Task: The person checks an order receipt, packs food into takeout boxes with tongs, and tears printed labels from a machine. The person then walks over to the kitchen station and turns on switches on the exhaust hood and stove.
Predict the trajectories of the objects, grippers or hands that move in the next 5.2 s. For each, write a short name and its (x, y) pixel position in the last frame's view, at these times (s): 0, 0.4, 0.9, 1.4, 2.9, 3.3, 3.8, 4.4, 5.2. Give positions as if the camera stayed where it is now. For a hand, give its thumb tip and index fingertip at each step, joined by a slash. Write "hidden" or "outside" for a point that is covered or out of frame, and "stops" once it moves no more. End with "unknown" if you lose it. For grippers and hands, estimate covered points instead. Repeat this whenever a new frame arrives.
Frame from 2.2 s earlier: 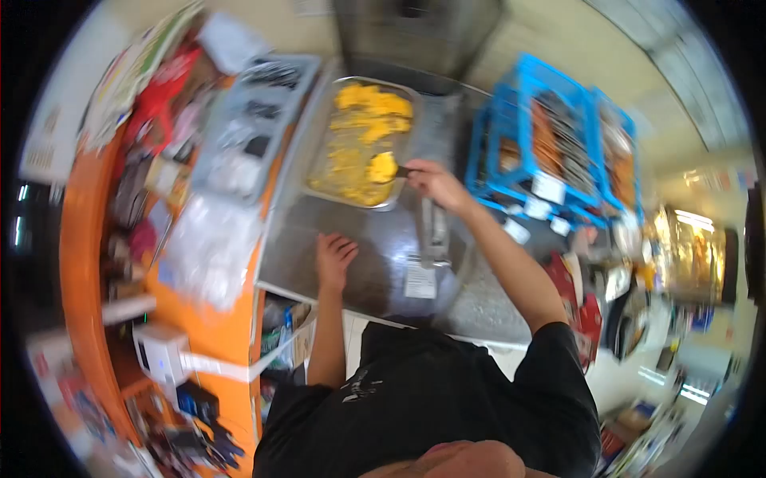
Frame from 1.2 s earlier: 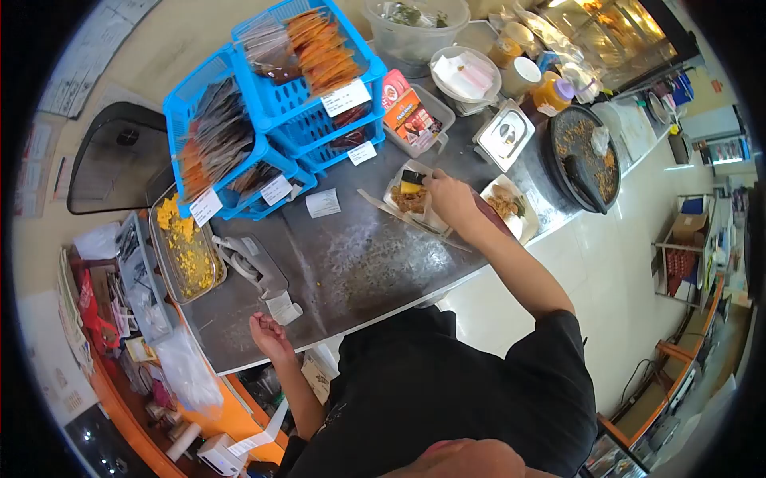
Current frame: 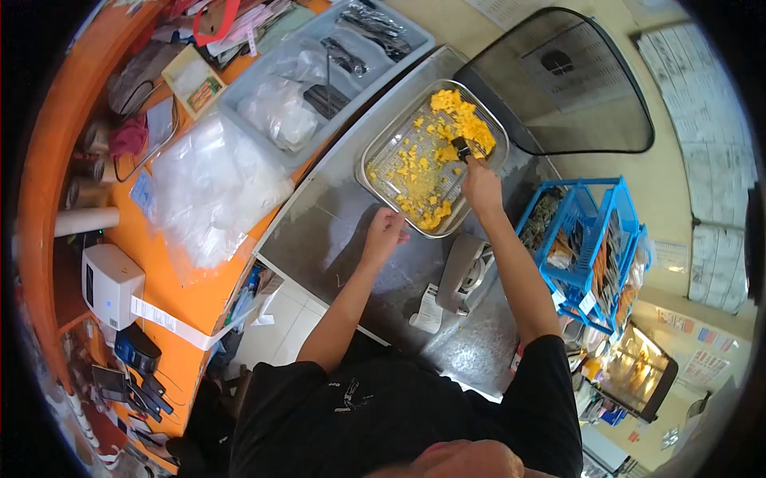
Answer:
black serving scoop: (462, 148) (438, 166) (445, 189) (428, 216) (432, 189) (417, 204) (431, 201) (565, 318) (576, 419)
portion of scrambled egg: (433, 215) (433, 215) (433, 215) (414, 216) (423, 189) (410, 208) (421, 198) (564, 312) (580, 415)
left hand: (403, 214)/(401, 217) (402, 211)/(400, 215) (402, 211)/(399, 215) (402, 212)/(399, 216) (406, 208)/(400, 213) (407, 208)/(400, 212) (404, 200)/(401, 209) (412, 233)/(409, 228) (484, 232)/(483, 223)
right hand: (472, 173)/(470, 161) (450, 192)/(446, 181) (470, 207)/(463, 199) (440, 242)/(438, 235) (447, 199)/(443, 192) (435, 222)/(430, 214) (445, 208)/(437, 211) (562, 334)/(560, 324) (567, 425)/(567, 420)

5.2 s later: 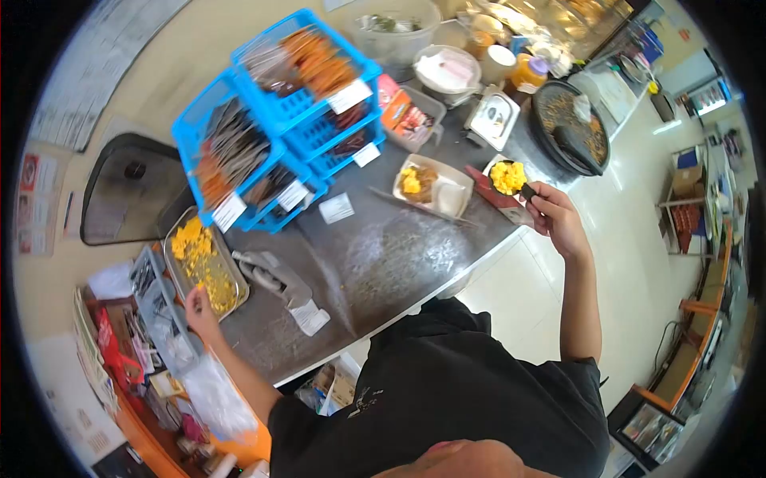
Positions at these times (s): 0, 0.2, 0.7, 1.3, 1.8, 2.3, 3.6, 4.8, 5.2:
black serving scoop: (518, 184) (542, 173) (506, 176) (490, 179) (525, 167) (229, 281) (211, 284) stops
black mesh food cover: (132, 189) (132, 189) (132, 189) (132, 189) (132, 189) (132, 189) (148, 181) (210, 275) (210, 275)
portion of scrambled egg: (507, 177) (544, 162) (516, 171) (499, 176) (499, 176) hidden hidden hidden hidden
left hand: (203, 292)/(200, 290) (292, 253)/(286, 242) (508, 167)/(504, 163) (368, 196)/(376, 199) (273, 301)/(273, 291) (129, 361)/(127, 352) (81, 179)/(98, 174) (230, 352)/(225, 349) (322, 396)/(322, 391)
right hand: (535, 200)/(523, 195) (560, 186)/(552, 184) (533, 184)/(526, 176) (524, 190)/(514, 179) (540, 179)/(539, 171) (224, 302)/(217, 298) (365, 320)/(364, 315) (444, 230)/(447, 204) (378, 285)/(363, 288)

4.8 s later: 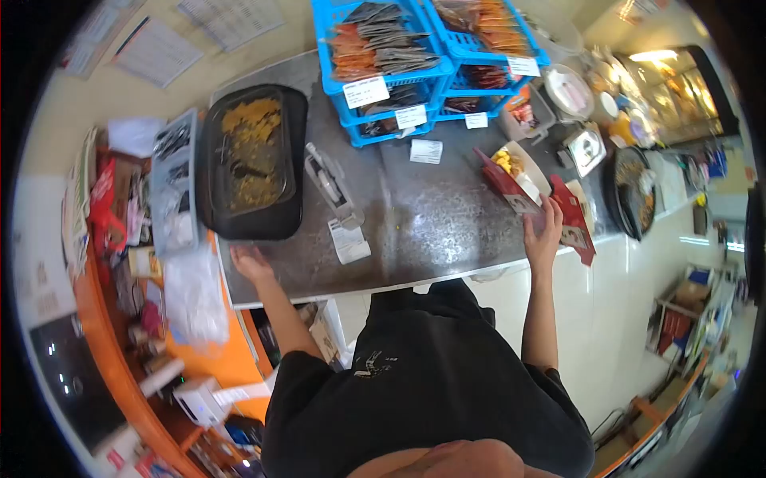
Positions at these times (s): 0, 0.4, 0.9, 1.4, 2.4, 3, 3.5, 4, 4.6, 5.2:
white printed label: hidden hidden (240, 396) (240, 396) (239, 400) (237, 404) (231, 415) (267, 439) (280, 416) (288, 425)
white printed label: hidden hidden (232, 399) (232, 399) (232, 399) (232, 399) (232, 399) (232, 399) (231, 399) (248, 425)
left hand: (238, 249)/(232, 245) (319, 333)/(321, 327) (282, 411)/(282, 406) (250, 401)/(244, 399) (249, 400)/(245, 398) (251, 399)/(249, 397) (251, 399)/(249, 397) (243, 402)/(242, 397) (240, 404)/(237, 402) (253, 428)/(250, 426)
right hand: (530, 216)/(544, 195) (475, 234)/(461, 230) (291, 378)/(291, 381) (244, 408)/(237, 409) (244, 406)/(239, 407) (244, 405)/(238, 408) (235, 416)/(230, 417) (265, 433)/(260, 438) (234, 409)/(231, 409) (252, 434)/(249, 437)

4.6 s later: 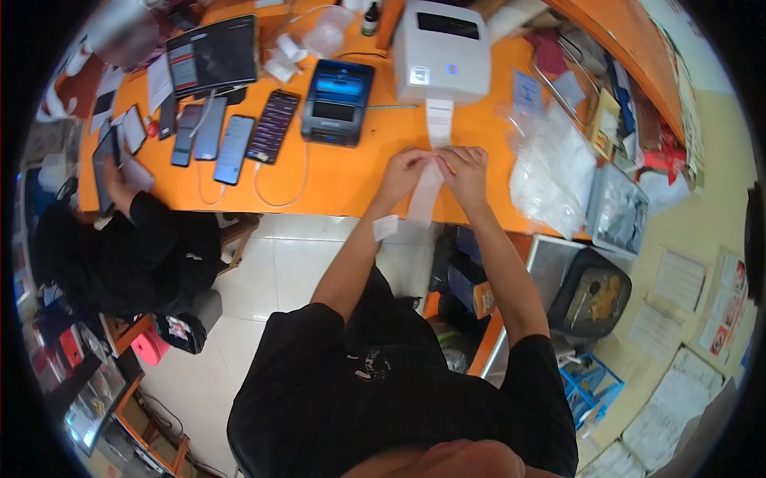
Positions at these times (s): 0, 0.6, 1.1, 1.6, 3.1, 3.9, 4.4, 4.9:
white printed label: (385, 227) (372, 243) (349, 296) (301, 386) (317, 420) (345, 447) (308, 461) hidden
white printed label: (439, 142) (431, 211) (365, 342) (324, 394) hidden hidden hidden hidden
left hand: (429, 160)/(434, 156) (372, 157)/(374, 145) (297, 231)/(295, 219) (267, 359)/(262, 353) (290, 400)/(291, 396) (323, 439)/(328, 440) (291, 461)/(291, 457) (287, 470)/(288, 468)
right hand: (439, 159)/(441, 152) (430, 236)/(433, 236) (366, 362)/(364, 357) (372, 389)/(351, 387) (168, 146)/(162, 139) outside outside outside

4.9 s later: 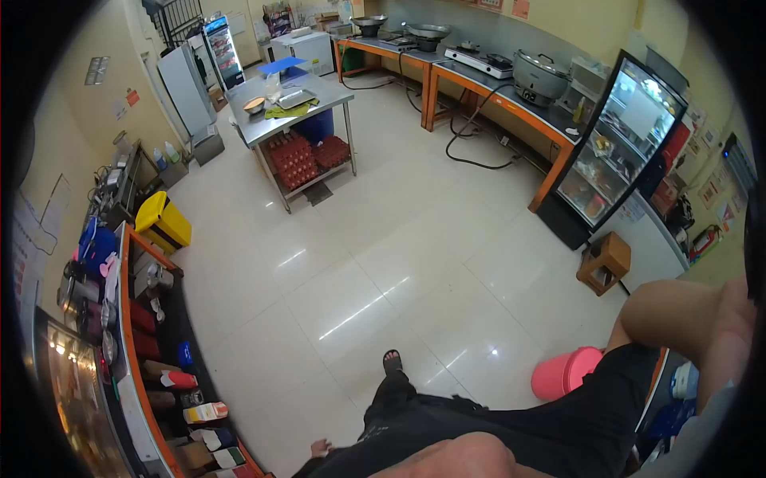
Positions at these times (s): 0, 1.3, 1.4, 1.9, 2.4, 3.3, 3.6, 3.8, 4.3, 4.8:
white printed label: hidden hidden hidden hidden (318, 30) hidden hidden hidden hidden (287, 59)
left hand: (329, 435)/(331, 437) (339, 11)/(340, 9) (340, 11)/(341, 9) (324, 22)/(323, 22) (310, 27)/(311, 28) unknown

